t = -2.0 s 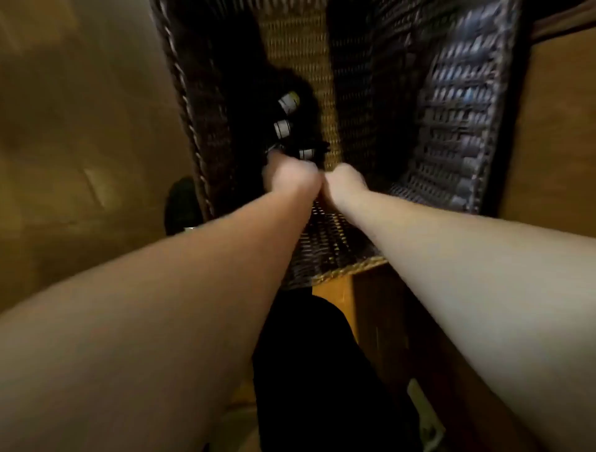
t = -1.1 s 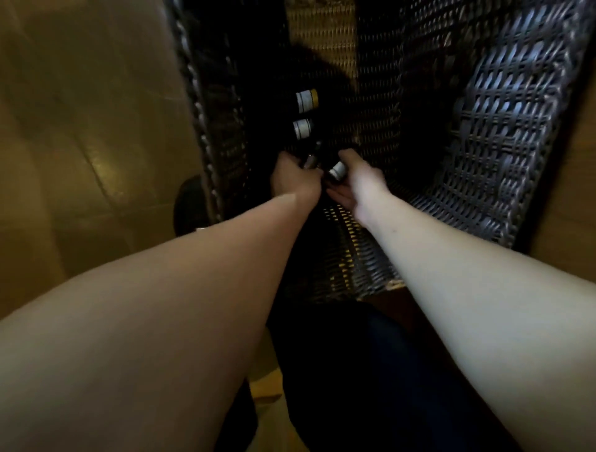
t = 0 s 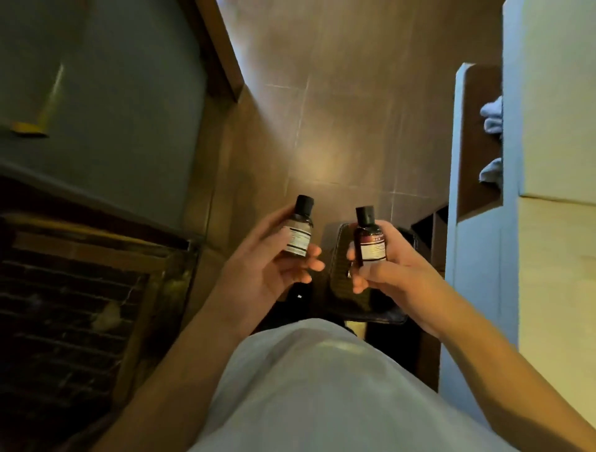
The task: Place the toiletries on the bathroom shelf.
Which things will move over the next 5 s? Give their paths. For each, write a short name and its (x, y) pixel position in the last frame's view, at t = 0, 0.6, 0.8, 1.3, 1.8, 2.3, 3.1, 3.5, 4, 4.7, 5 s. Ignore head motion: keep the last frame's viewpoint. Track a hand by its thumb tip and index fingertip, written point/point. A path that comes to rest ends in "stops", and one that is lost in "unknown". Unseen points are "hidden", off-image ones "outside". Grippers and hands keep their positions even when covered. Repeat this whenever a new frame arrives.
small toiletry bottle with tan-banded label: (299, 232) (162, 360) (50, 401) outside outside outside outside outside outside outside outside
small toiletry bottle with red-banded label: (371, 242) (229, 337) (119, 365) outside outside outside outside outside outside outside outside
left hand: (290, 235)/(303, 210) (187, 390)/(153, 335) (86, 429)/(19, 392) outside outside outside outside outside outside outside outside
right hand: (357, 279)/(348, 234) (230, 379)/(220, 337) (119, 413)/(116, 357) outside outside outside outside outside outside outside outside

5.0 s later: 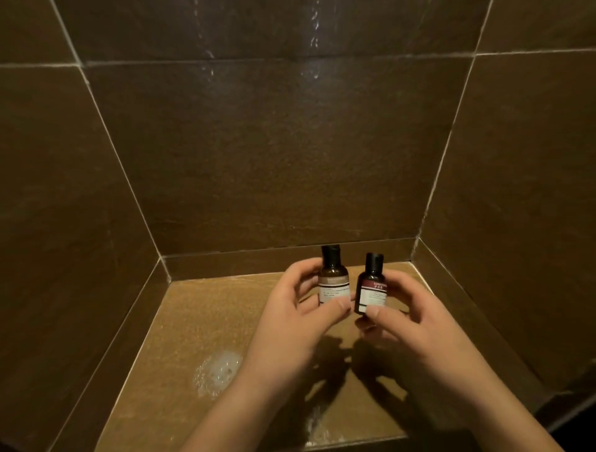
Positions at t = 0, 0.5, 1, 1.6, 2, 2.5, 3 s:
small toiletry bottle with tan-banded label: (333, 281) (369, 236) (354, 248) (349, 265) stops
small toiletry bottle with red-banded label: (372, 288) (398, 248) (384, 262) (385, 264) (378, 263) (369, 260) (370, 259)
left hand: (346, 302)/(335, 264) (377, 228)/(371, 224) (361, 236)/(357, 227) (354, 262)/(343, 243) (353, 273)/(336, 257) (352, 272)/(337, 265) (352, 273)/(337, 264)
right hand: (365, 310)/(363, 276) (390, 242)/(398, 229) (381, 257)/(387, 240) (383, 271)/(393, 242) (377, 275)/(385, 248) (365, 273)/(374, 251) (367, 274)/(376, 250)

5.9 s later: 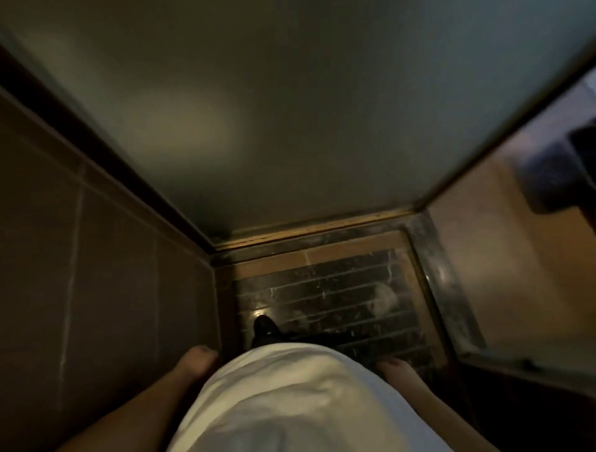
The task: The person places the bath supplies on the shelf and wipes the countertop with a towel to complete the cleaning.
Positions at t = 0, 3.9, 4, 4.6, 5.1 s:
right hand: (380, 372)/(377, 378) outside outside outside outside

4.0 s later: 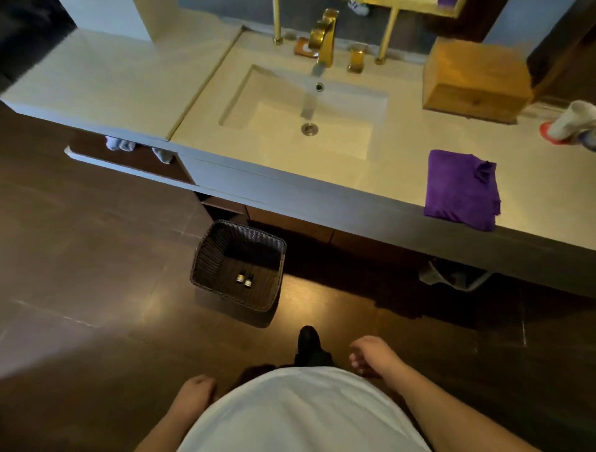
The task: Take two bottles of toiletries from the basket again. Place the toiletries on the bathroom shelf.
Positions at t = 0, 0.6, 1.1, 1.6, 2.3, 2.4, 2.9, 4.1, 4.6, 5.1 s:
small toiletry bottle with yellow-banded label: (241, 277) (241, 277) (241, 277) (241, 277) (244, 273) (244, 271) (228, 268) (118, 266) (146, 317) outside
small toiletry bottle with dark-banded label: (249, 281) (249, 281) (249, 281) (249, 281) (251, 283) (251, 281) (245, 272) (172, 215) (146, 268) outside
left hand: (212, 386)/(214, 393) (190, 361)/(193, 360) (158, 301)/(165, 307) (226, 275)/(230, 276) (244, 273)/(242, 276) (246, 272)/(244, 275) (234, 267)/(230, 270) (152, 262)/(115, 261) (191, 297)/(137, 314) outside
right hand: (355, 351)/(352, 358) (331, 307)/(334, 313) (216, 254)/(216, 259) (253, 275)/(254, 276) (248, 278)/(249, 280) (248, 278)/(248, 278) (233, 272)/(242, 275) (172, 233)/(156, 218) (171, 280)/(129, 288) outside

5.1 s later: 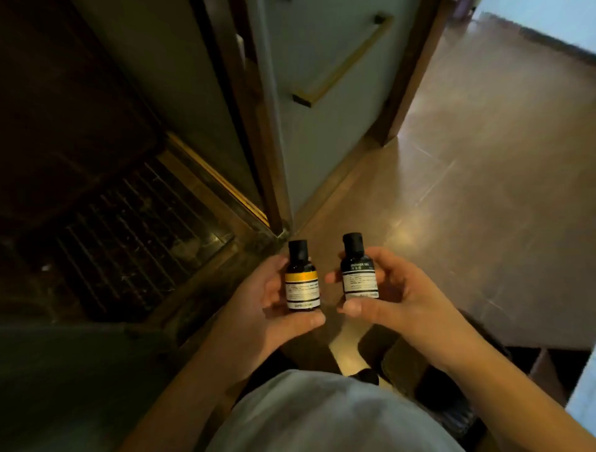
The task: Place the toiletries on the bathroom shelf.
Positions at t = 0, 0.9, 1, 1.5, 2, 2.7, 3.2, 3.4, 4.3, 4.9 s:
small toiletry bottle with yellow-banded label: (301, 281) outside outside outside outside outside outside outside outside outside
small toiletry bottle with dark-banded label: (358, 272) (45, 161) (22, 142) outside outside outside outside outside outside outside
left hand: (322, 328)/(304, 257) (24, 189)/(9, 176) (14, 173)/outside outside outside outside outside outside outside outside
right hand: (351, 307)/(341, 263) (26, 176)/(28, 163) outside/(4, 143) outside outside outside outside outside outside outside

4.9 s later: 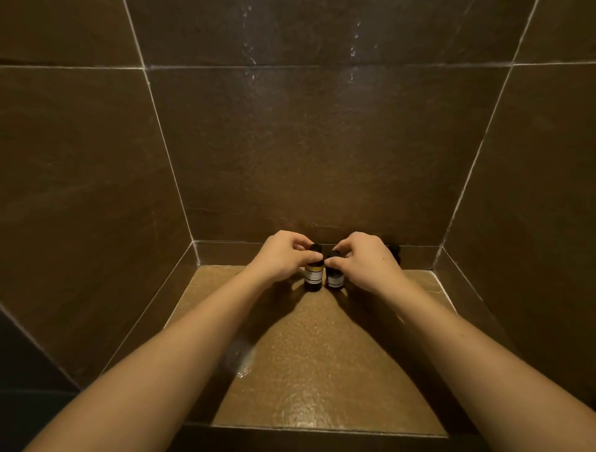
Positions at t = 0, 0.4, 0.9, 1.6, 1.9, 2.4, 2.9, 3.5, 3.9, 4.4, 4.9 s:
left hand: (321, 255)/(315, 244) (314, 255)/(311, 241) (316, 253)/(314, 241) (316, 251)/(308, 242) (310, 250)/(304, 241) outside outside outside outside outside outside
right hand: (325, 257)/(333, 244) (329, 253)/(336, 239) (333, 248)/(345, 241) (331, 246)/(343, 239) (335, 251)/(347, 241) outside outside outside outside outside unknown

